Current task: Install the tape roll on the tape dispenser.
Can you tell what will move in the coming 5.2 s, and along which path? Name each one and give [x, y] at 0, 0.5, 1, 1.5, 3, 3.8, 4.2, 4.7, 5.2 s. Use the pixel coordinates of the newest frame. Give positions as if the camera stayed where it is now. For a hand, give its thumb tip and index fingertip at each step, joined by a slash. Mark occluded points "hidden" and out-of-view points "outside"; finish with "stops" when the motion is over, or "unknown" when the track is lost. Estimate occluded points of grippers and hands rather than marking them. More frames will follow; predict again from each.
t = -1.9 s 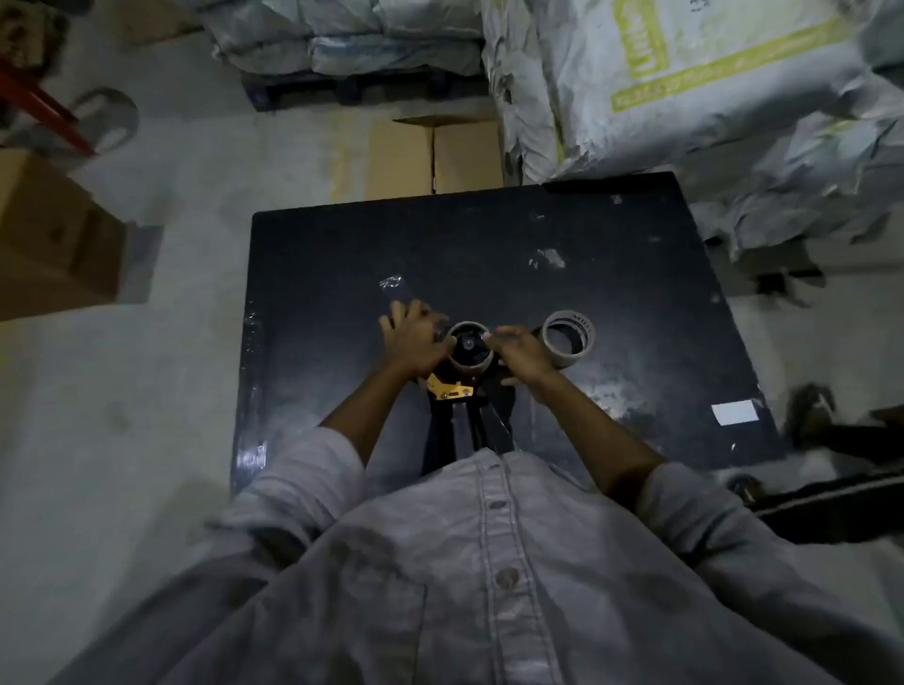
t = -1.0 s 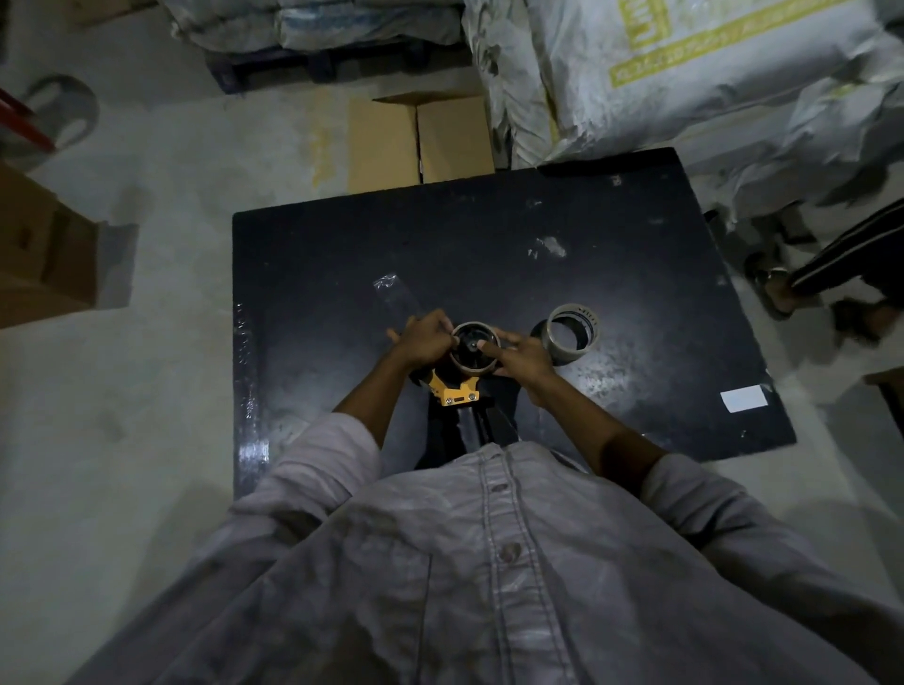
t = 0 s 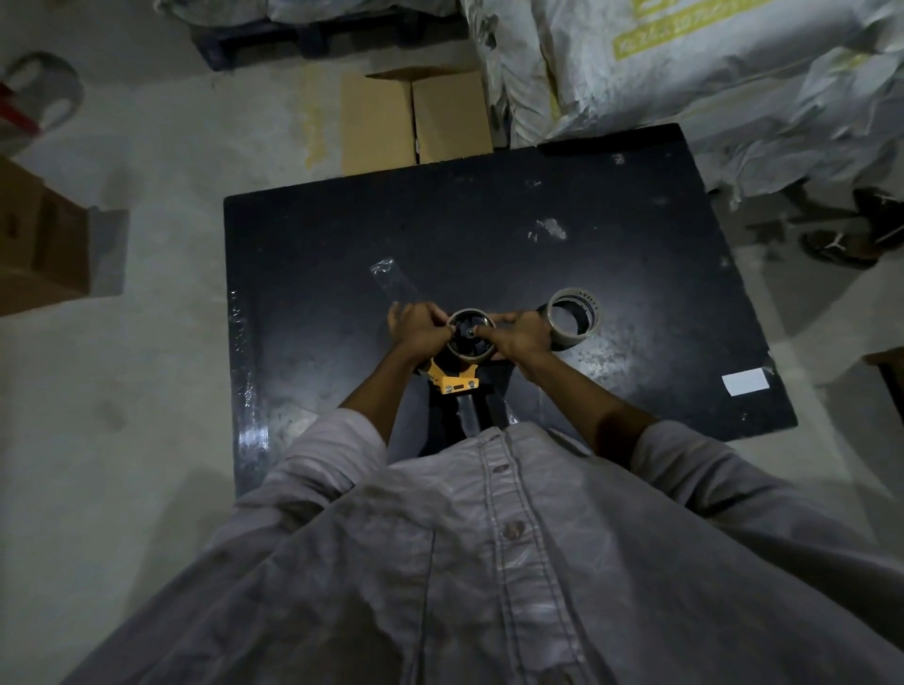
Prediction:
left hand: [450, 324]/[446, 324] [450, 325]/[446, 324] [449, 320]/[446, 320] [447, 325]/[444, 326] [467, 322]/[447, 320] [472, 327]/[463, 323] stops

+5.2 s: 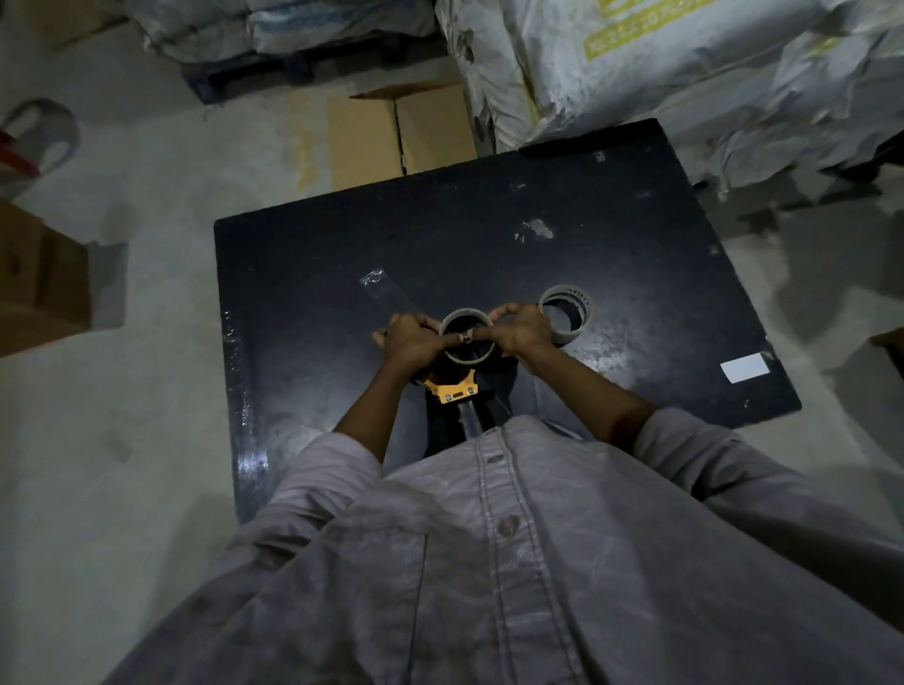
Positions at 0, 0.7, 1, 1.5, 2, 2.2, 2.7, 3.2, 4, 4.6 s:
yellow and black tape dispenser: [449, 384] [450, 376] [461, 364] [456, 364] [446, 375] stops
empty cardboard tape core: [466, 336] [509, 350] [535, 380] stops
roll of clear packing tape: [564, 312] [564, 312] [564, 312] [557, 314] [492, 288] [483, 290] [458, 295] [466, 306] [484, 312] [508, 352]
left hand: [467, 333]/[443, 338] [465, 302]/[458, 316] [495, 352]/[478, 328] [479, 343]/[465, 325] [462, 308]/[461, 306] [469, 298]/[460, 303] [436, 297]/[426, 295] [437, 307]/[436, 310] [446, 359]/[453, 323] [503, 416]/[495, 377]
right hand: [467, 331]/[489, 323] [515, 333]/[528, 333] [544, 359]/[551, 359] [560, 336]/[547, 276] [470, 308]/[507, 269] [460, 309]/[501, 269] [474, 295]/[485, 280] [483, 298]/[490, 290] [458, 330]/[491, 281] [488, 380]/[510, 313]

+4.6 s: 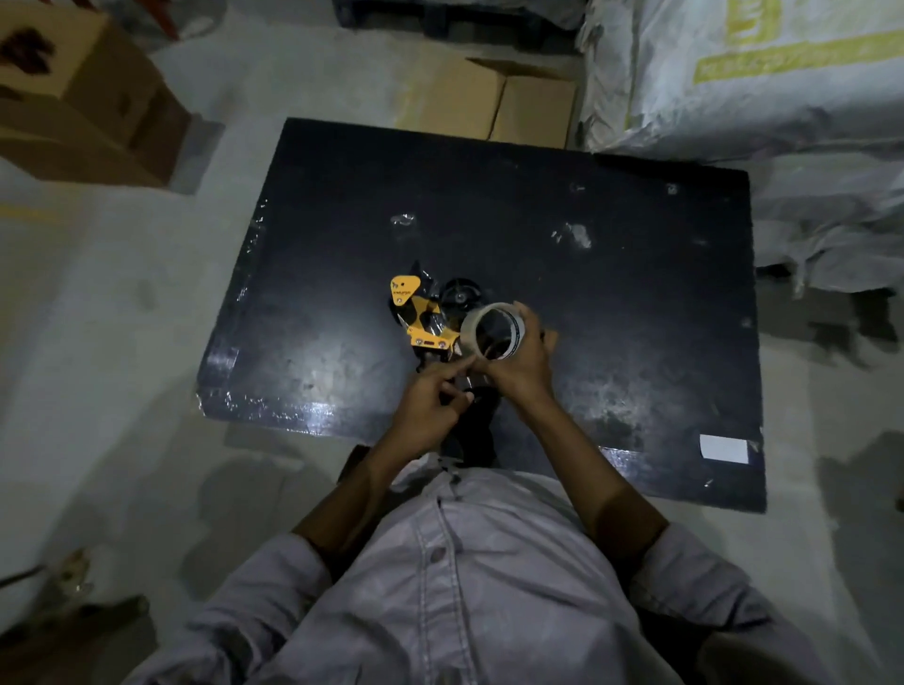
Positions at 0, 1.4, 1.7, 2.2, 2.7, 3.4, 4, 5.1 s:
roll of clear packing tape: [493, 333] [471, 314] [466, 295] [452, 294] [456, 287] [456, 291] [458, 289] [466, 301]
left hand: [463, 390]/[471, 351] [442, 348]/[445, 324] [428, 325]/[438, 310] [422, 283]/[423, 282] [433, 273]/[435, 268] [425, 283]/[430, 277] [430, 280]/[432, 278] [436, 282]/[443, 288]
right hand: [464, 351]/[512, 299] [452, 345]/[489, 275] [450, 321]/[471, 249] [454, 332]/[452, 259] [453, 321]/[456, 249] [452, 328]/[456, 256] [448, 327]/[454, 260] [487, 278]/[481, 291]

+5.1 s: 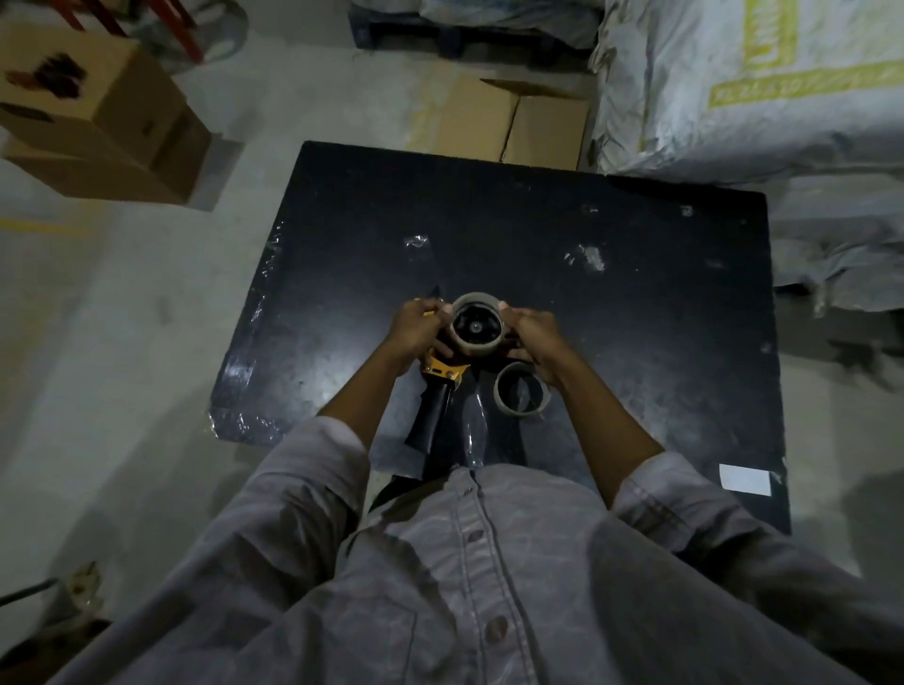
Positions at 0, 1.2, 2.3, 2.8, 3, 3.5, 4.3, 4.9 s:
roll of clear packing tape: [477, 323] [477, 341] stops
left hand: [448, 304]/[455, 310] [455, 320]/[453, 328] [455, 321]/[453, 326] [456, 320]/[457, 326] [453, 318]/[459, 324] [447, 316]/[458, 335] [455, 315]/[462, 335] [451, 317]/[462, 355]
right hand: [499, 300]/[493, 312] [495, 327]/[494, 338] [494, 330]/[497, 334] [496, 326]/[495, 332] [497, 326]/[493, 333] [499, 324]/[491, 337] [501, 318]/[500, 337] [498, 324]/[500, 348]

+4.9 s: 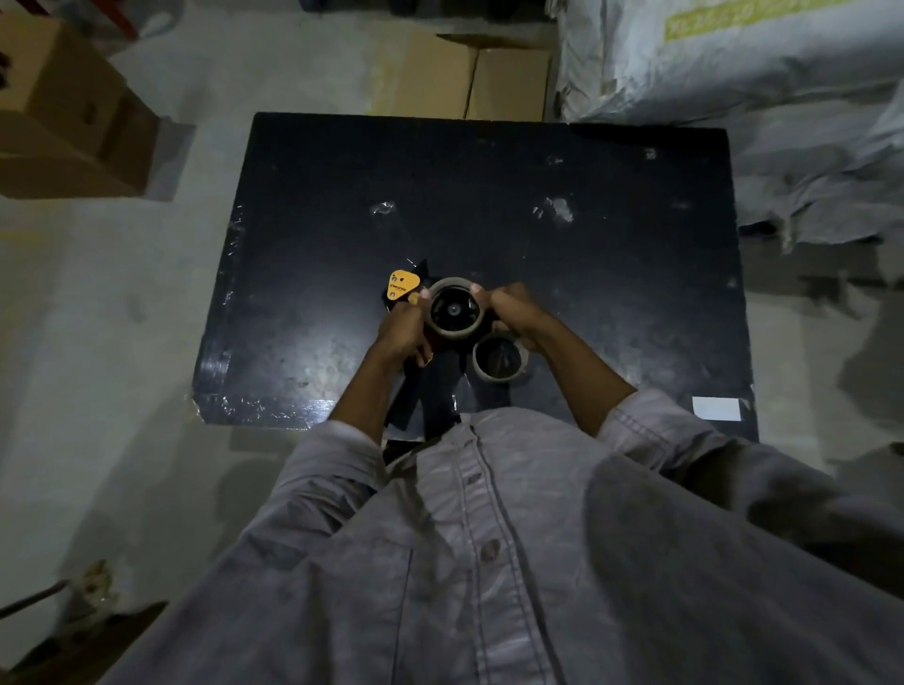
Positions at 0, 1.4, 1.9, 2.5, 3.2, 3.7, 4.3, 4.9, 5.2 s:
left hand: [424, 280]/[439, 319] [426, 292]/[425, 312] [435, 296]/[426, 312] [429, 301]/[425, 308] [429, 299]/[425, 309] [434, 305]/[418, 311] [415, 302]/[404, 297] [445, 344]/[390, 309] [444, 334]/[391, 306]
right hand: [471, 284]/[476, 308] [470, 277]/[463, 291] [473, 290]/[475, 296] [469, 290]/[472, 297] [465, 283]/[467, 297] [469, 289]/[473, 297] [451, 308]/[466, 268] [443, 355]/[447, 280] [442, 356]/[447, 282]

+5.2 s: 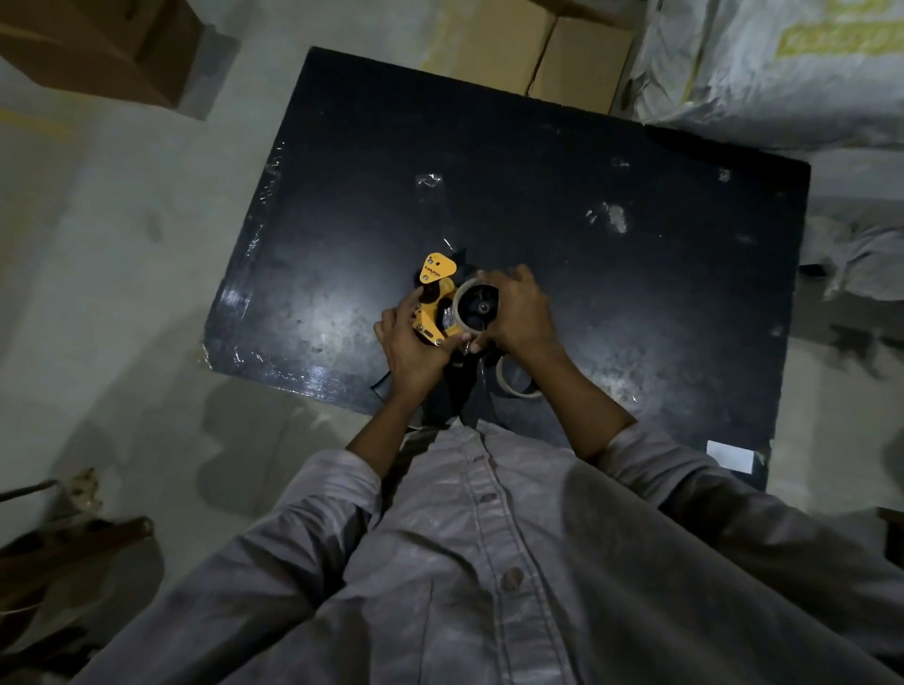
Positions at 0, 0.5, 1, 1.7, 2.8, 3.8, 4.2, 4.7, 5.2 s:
yellow and black tape dispenser: [432, 322] [430, 314] [432, 314] [433, 316] [438, 322] [440, 322] [449, 322] stops
left hand: [470, 328]/[421, 287] [466, 312]/[400, 301] [462, 305]/[433, 336] [396, 303]/[400, 273] [416, 314]/[415, 305] [439, 305]/[424, 296] [465, 307]/[441, 300] [451, 299]/[444, 290] [454, 300]/[447, 294]
right hand: [465, 351]/[484, 274] [479, 346]/[495, 272] [481, 347]/[502, 279] [480, 338]/[497, 270] [440, 330]/[455, 313] [465, 330]/[471, 323] [493, 313]/[497, 305] [503, 323]/[507, 298] [486, 331]/[495, 309]

